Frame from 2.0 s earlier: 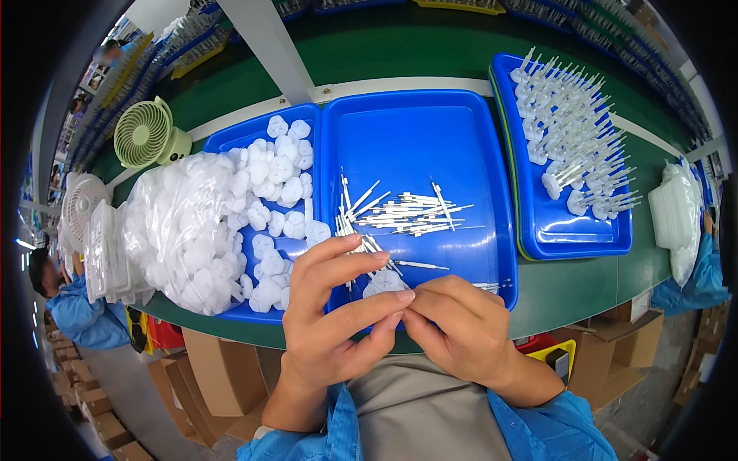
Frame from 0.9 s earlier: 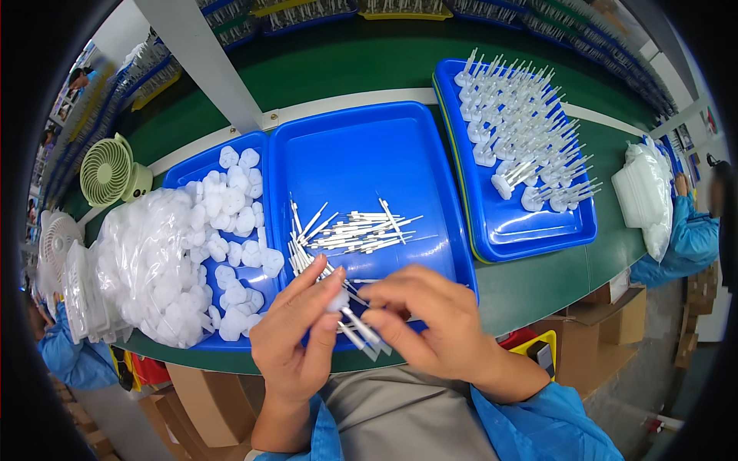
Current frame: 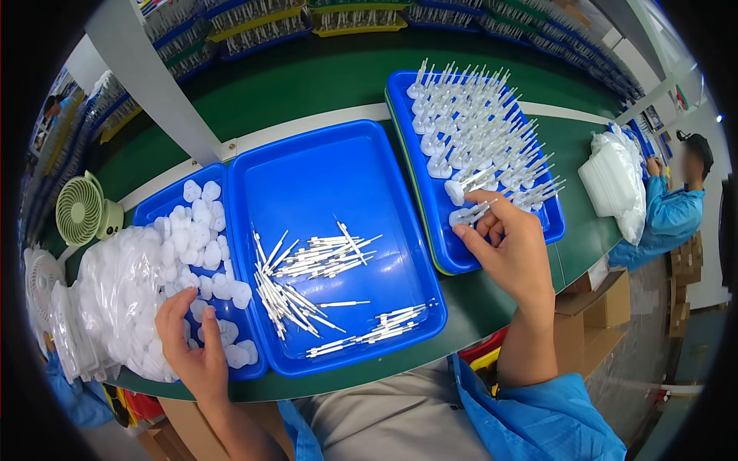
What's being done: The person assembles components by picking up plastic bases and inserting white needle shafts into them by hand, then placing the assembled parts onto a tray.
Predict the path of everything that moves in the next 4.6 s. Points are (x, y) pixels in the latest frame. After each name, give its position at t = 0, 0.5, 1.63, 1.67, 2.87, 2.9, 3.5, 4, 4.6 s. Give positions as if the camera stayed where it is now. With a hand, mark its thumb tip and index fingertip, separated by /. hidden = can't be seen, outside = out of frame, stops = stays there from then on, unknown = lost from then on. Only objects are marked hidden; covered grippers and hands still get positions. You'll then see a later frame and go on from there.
white plastic base with needles: (462, 218) (463, 218) (481, 200) stops
white plastic base: hidden hidden hidden hidden (225, 334) (224, 334) (256, 320) (298, 316) (304, 315)
left hand: (204, 314)/(191, 297) (225, 320)/(210, 299) (235, 354)/(222, 343) (233, 352)/(220, 341) (219, 330)/(217, 325) (219, 330)/(217, 325) (259, 331)/(248, 310) (287, 326)/(284, 306) (304, 335)/(291, 315)
right hand: (462, 232)/(468, 204) (466, 231)/(455, 203) (475, 233)/(486, 216) (480, 231)/(488, 216) (505, 184)/(500, 178) (505, 184)/(501, 178) (378, 308)/(378, 289) (330, 331)/(338, 318) (332, 338)/(330, 324)

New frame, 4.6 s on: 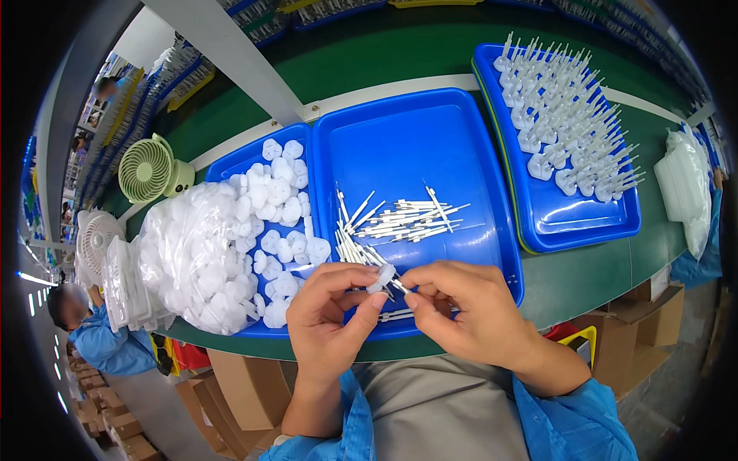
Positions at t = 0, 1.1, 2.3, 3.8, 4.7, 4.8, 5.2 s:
white plastic base: (382, 278) (394, 289) (378, 270) (389, 286) (387, 292) (387, 294) (393, 298)
white needle shaft: (400, 287) hidden (383, 307) (409, 323) hidden hidden hidden
white needle shaft: hidden hidden (423, 282) (402, 290) hidden hidden hidden
left hand: (378, 298)/(369, 276) (397, 310)/(384, 288) (363, 285)/(357, 263) (387, 298)/(378, 282) (400, 314)/(389, 285) (394, 307)/(376, 275) (402, 324)/(387, 299)
right hand: (408, 304)/(408, 289) (406, 306)/(413, 297) (425, 289)/(430, 279) (406, 299)/(413, 293) (404, 310)/(402, 291) (405, 313)/(402, 292) (408, 318)/(406, 299)

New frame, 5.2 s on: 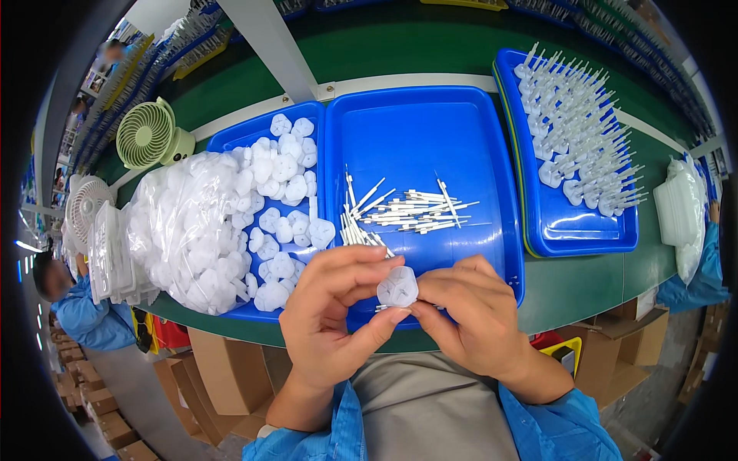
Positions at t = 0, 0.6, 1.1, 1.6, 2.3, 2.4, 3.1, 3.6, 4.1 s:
white plastic base: (398, 288) (388, 274) (383, 263) (393, 270) (389, 280) (390, 276) (389, 280) (393, 278) (558, 203)
white needle shaft: hidden (400, 312) (383, 309) (414, 301) (409, 319) (408, 315) hidden hidden hidden
white needle shaft: hidden (407, 307) (387, 309) (417, 301) hidden hidden hidden hidden hidden
left hand: (405, 316)/(393, 289) (389, 297)/(394, 271) (369, 277)/(367, 240) (387, 293)/(388, 262) (393, 288)/(383, 272) (387, 286)/(384, 273) (392, 306)/(395, 281) (388, 294)/(376, 278) (301, 258)/(282, 229)
right hand: (410, 310)/(412, 290) (427, 295)/(430, 272) (417, 290)/(426, 277) (420, 291)/(418, 278) (410, 293)/(414, 287) (410, 292)/(414, 287) (406, 300)/(407, 285) (427, 288)/(428, 265) (561, 223)/(577, 191)

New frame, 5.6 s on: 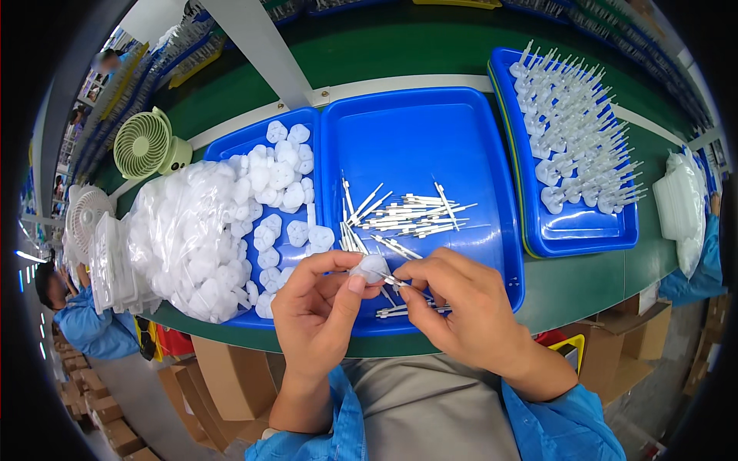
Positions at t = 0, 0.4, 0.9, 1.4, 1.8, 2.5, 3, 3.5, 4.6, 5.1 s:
white plastic base: (370, 270) (378, 273) (382, 282) (389, 281) (382, 288) (381, 290) (376, 284) (343, 262) (374, 273) (372, 285)
white needle shaft: (398, 282) (398, 282) (397, 286) hidden hidden hidden (398, 312) (347, 299) (390, 298) (393, 329)
white needle shaft: hidden hidden hidden hidden hidden hidden hidden (409, 264) (393, 279) (387, 291)
left hand: (357, 278)/(352, 255) (374, 289)/(364, 267) (381, 294)/(372, 277) (386, 302)/(378, 284) (384, 311)/(386, 281) (383, 314)/(387, 286) (376, 310)/(365, 293) (332, 275)/(321, 253) (366, 295)/(363, 268) (372, 295)/(363, 280)
right hand: (406, 297)/(406, 278) (406, 300)/(405, 282) (401, 295)/(403, 287) (401, 298)/(403, 288) (396, 309)/(396, 291) (395, 313)/(395, 296) (395, 300)/(397, 281) (419, 278)/(427, 270) (401, 293)/(394, 280) (391, 302)/(395, 295)

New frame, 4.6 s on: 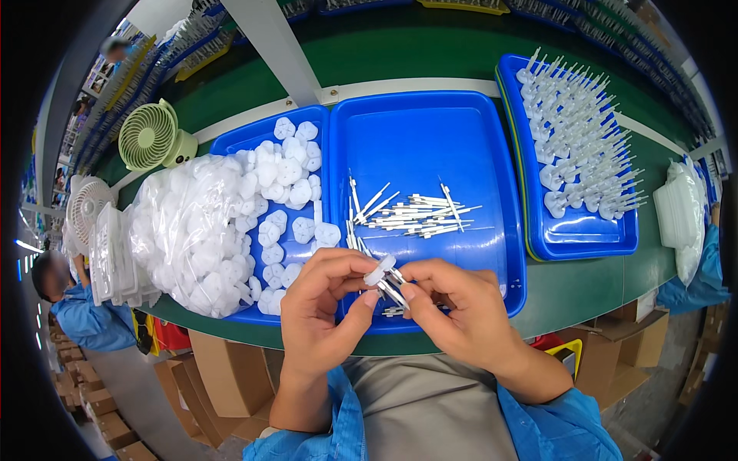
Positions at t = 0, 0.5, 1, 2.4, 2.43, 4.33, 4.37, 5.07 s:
white plastic base: (379, 271) (377, 283) (379, 285) (368, 263) (370, 263) (382, 280) (383, 281) (387, 284)
white needle shaft: (394, 296) (397, 328) hidden (374, 303) (376, 304) hidden hidden hidden
white needle shaft: (398, 278) (392, 289) hidden (377, 301) (379, 302) hidden hidden hidden
left hand: (370, 293)/(369, 266) (376, 293)/(368, 278) (382, 303)/(370, 286) (347, 274)/(339, 250) (351, 276)/(344, 250) (391, 299)/(378, 279) (394, 300)/(380, 279) (392, 307)/(384, 289)
right hand: (405, 292)/(398, 279) (395, 300)/(400, 293) (394, 303)/(397, 288) (397, 291)/(404, 277) (398, 291)/(403, 277) (404, 296)/(404, 281) (404, 296)/(405, 280) (404, 302)/(408, 290)

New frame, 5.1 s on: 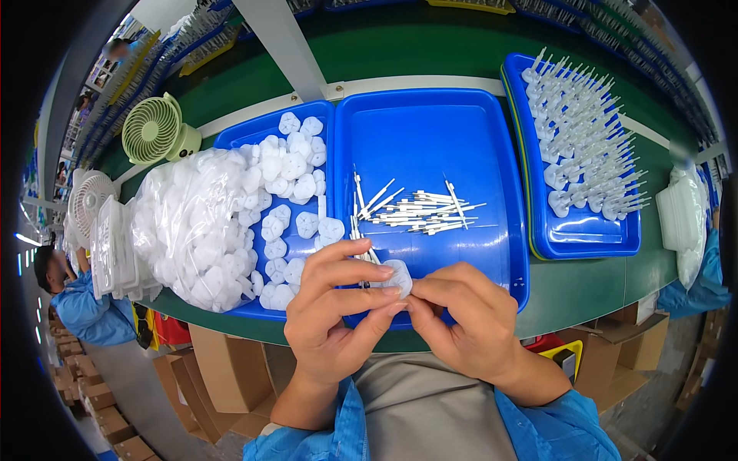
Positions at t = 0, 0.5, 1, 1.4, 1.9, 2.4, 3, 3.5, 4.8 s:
white plastic base: (392, 280) (405, 284) (615, 232) stops
white plastic base: hidden hidden hidden (301, 248) (348, 251) (393, 264) (392, 264) (397, 265) (400, 282)
white needle shaft: hidden hidden hidden hidden (440, 291) (429, 271) (423, 283) (415, 278) hidden
left hand: (396, 303)/(389, 285) (403, 291)/(387, 260) (289, 269)/(273, 234) (305, 263)/(304, 241) (349, 260)/(331, 234) (389, 273)/(378, 245) (380, 271)/(376, 250) (392, 286)/(383, 264) (398, 302)/(395, 280)
right hand: (409, 299)/(412, 287) (430, 311)/(419, 276) (610, 249)/(627, 223) (507, 275)/(516, 256) (461, 292)/(461, 280) (421, 282)/(426, 260) (423, 295)/(430, 278) (420, 295)/(427, 284) (415, 304)/(416, 288)

